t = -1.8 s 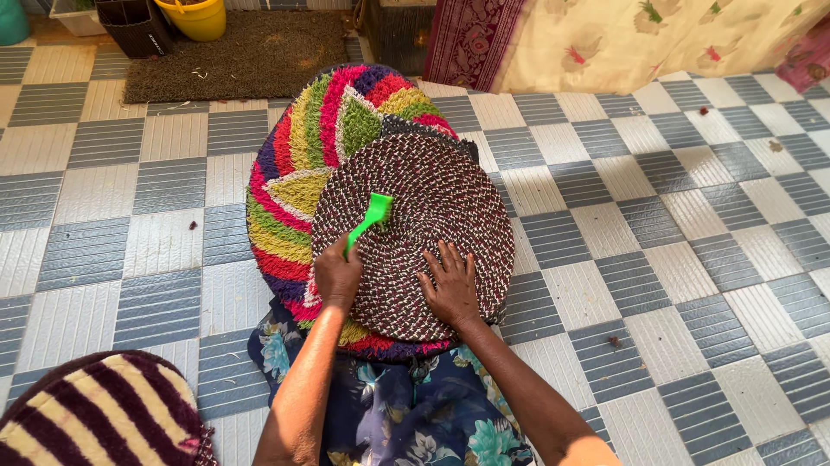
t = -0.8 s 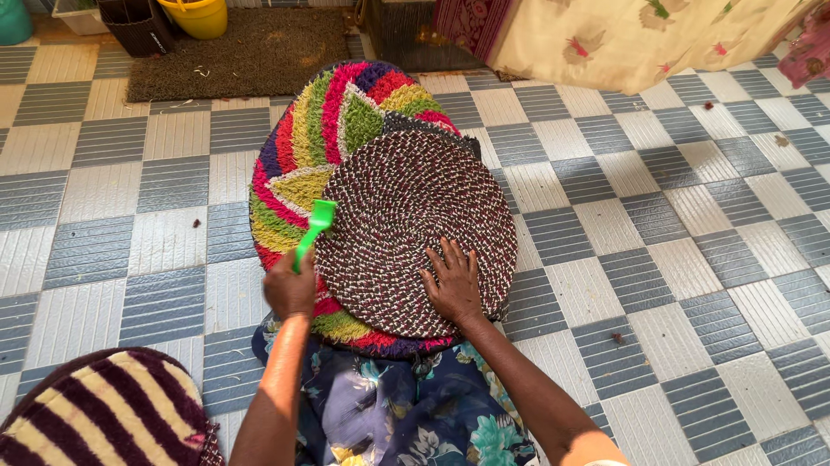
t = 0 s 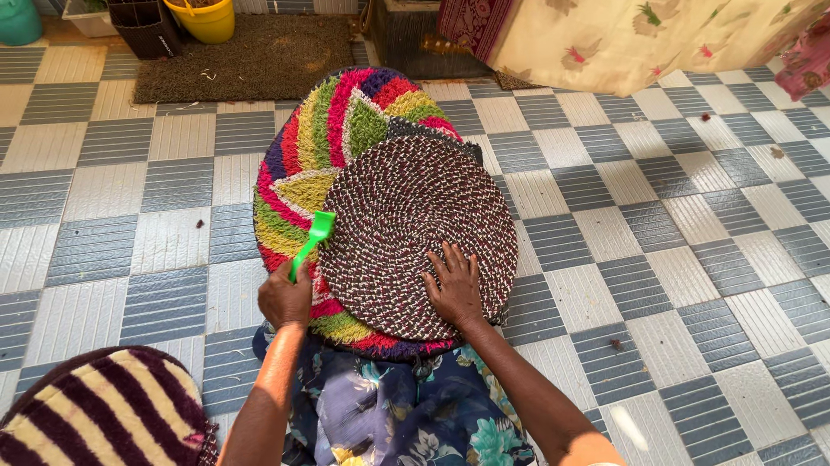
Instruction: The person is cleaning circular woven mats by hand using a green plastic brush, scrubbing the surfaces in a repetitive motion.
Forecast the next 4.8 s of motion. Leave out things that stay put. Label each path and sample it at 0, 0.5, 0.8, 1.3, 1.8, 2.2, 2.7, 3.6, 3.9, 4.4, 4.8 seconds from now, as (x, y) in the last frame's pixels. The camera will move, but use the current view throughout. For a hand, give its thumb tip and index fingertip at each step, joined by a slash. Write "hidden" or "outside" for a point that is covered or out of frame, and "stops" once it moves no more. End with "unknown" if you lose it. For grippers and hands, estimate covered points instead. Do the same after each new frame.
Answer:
green plastic brush: (310, 243) (365, 248) (300, 246) (358, 251) (371, 256) (299, 255) (385, 249) (373, 231) (380, 227) (426, 207) (419, 223)
left hand: (304, 261)/(299, 266) (356, 265)/(348, 273) (300, 262)/(295, 269) (345, 270)/(341, 271) (362, 275)/(354, 274) (294, 276)/(285, 277) (374, 267)/(370, 274) (373, 263)/(371, 252) (386, 263)/(382, 244) (388, 272)/(364, 238) (383, 280)/(370, 241)

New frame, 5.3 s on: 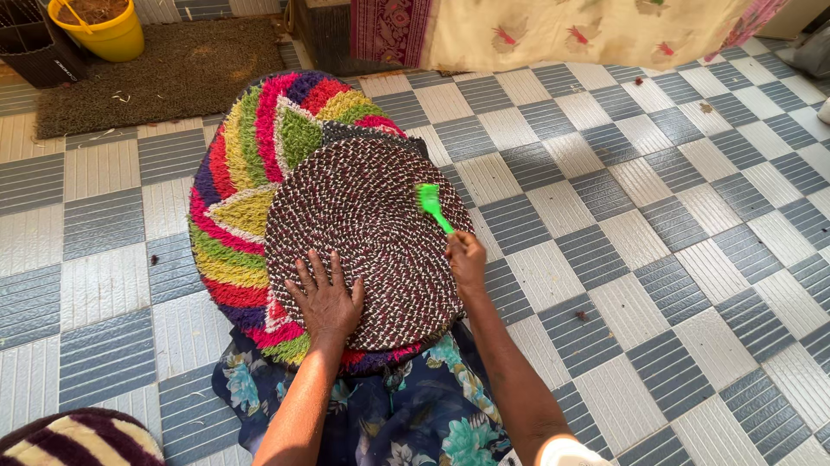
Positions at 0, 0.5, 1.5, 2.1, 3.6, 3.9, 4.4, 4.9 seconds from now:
green plastic brush: (440, 217) (406, 218) (452, 206) (400, 207) (389, 221) (438, 216) (399, 233) (483, 230)
left hand: (358, 279)/(332, 251) (356, 279)/(330, 253) (348, 278)/(344, 281) (359, 275)/(348, 247) stops
right hand: (450, 236)/(449, 232) (421, 234)/(421, 231) (456, 224)/(454, 222) (415, 226)/(414, 225) (405, 240)/(403, 241) (450, 233)/(447, 235) (414, 250)/(412, 249) (487, 246)/(485, 247)

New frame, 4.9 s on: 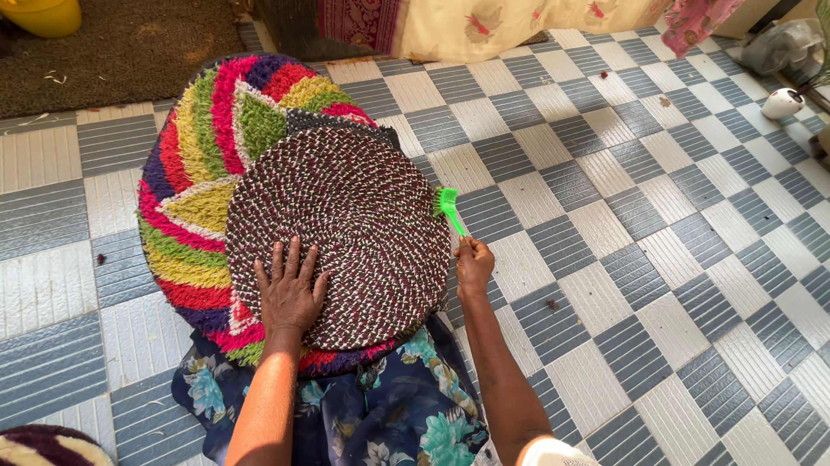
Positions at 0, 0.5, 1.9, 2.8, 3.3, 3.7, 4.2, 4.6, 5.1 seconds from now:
green plastic brush: (455, 221) (401, 231) (393, 249) (425, 252) (413, 264) (471, 254) (447, 265) (483, 255) (449, 294)
right hand: (459, 237)/(457, 238) (418, 248)/(416, 248) (410, 264)/(409, 262) (445, 270)/(445, 270) (439, 280)/(438, 279) (490, 273)/(487, 273) (470, 283)/(467, 283) (502, 277)/(500, 272) (470, 313)/(464, 301)

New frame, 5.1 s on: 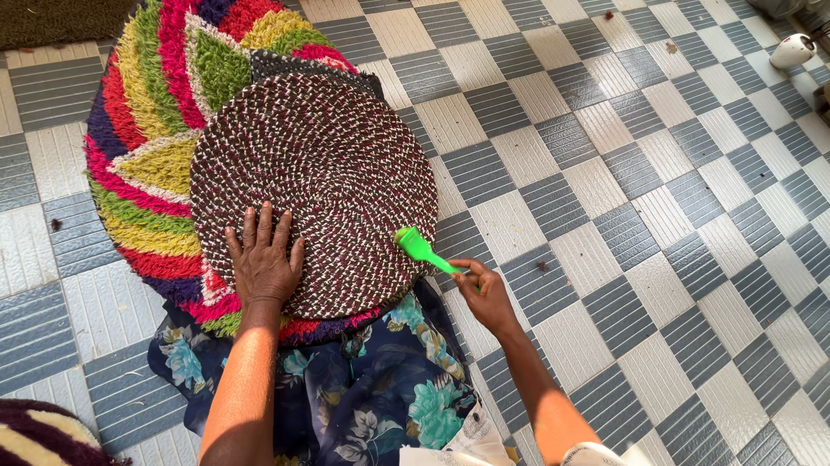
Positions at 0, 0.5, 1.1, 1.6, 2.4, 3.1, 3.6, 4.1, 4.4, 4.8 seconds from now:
green plastic brush: (432, 258) (428, 250) (414, 248) (407, 223) (370, 261) (371, 238) (344, 268) (337, 284) (350, 226) (318, 271)
left hand: (301, 240)/(287, 212) (300, 241)/(286, 214) (297, 240)/(282, 213) (298, 243)/(284, 216) (298, 242)/(282, 216) (301, 246)/(286, 220) (291, 241)/(281, 216) (270, 239)/(260, 213) (260, 237)/(247, 211) (234, 231)/(229, 206)
right hand: (453, 277)/(447, 264) (445, 268)/(440, 254) (432, 263)/(426, 250) (423, 236)/(416, 224) (400, 261)/(387, 254) (400, 249)/(388, 239) (377, 271)/(365, 261) (367, 289)/(354, 282) (370, 244)/(361, 231) (346, 280)/(336, 271)

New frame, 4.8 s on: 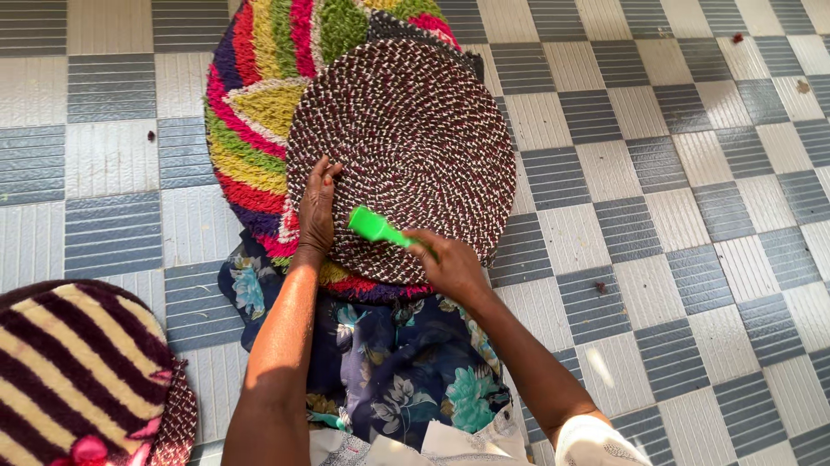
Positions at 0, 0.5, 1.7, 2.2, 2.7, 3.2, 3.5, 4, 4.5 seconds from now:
green plastic brush: (390, 234) (361, 260) (368, 282) (386, 282) (412, 278) (437, 264) (449, 272) (452, 291) (472, 282)
right hand: (415, 249)/(406, 238) (393, 269)/(381, 256) (400, 295)/(390, 280) (417, 298)/(407, 282) (437, 299)/(430, 282) (459, 288)/(453, 273) (471, 293)/(462, 277) (469, 312)/(464, 293) (486, 307)/(483, 288)

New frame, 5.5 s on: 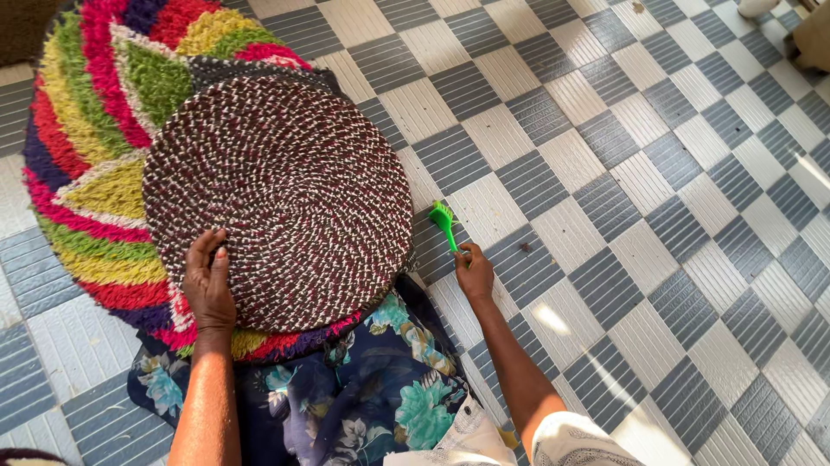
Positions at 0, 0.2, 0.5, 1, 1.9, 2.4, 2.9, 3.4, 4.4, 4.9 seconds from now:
green plastic brush: (449, 232) (444, 236) (442, 241) (439, 251) (439, 251) (439, 251) (439, 251) (439, 251) (439, 236) (444, 233)
round maroon and white braided mat: (278, 203) (278, 203) (278, 203) (282, 208) (210, 85) (200, 172) (289, 243) (284, 229) (277, 210) (277, 210)
left hand: (221, 248)/(215, 232) (225, 250)/(214, 232) (235, 256)/(187, 238) (166, 235)/(137, 231) (146, 229)/(129, 207) (8, 265)/(7, 233) (160, 302)/(193, 275) (186, 290)/(155, 260) (290, 254)/(252, 225) (312, 265)/(288, 237)
right hand: (455, 254)/(462, 248) (454, 253)/(460, 244) (427, 217)/(429, 208) (393, 182)/(405, 163) (353, 11)/outside outside (402, 169)/(389, 170) (388, 175)/(386, 152) (443, 265)/(456, 251) (450, 261)/(454, 256)

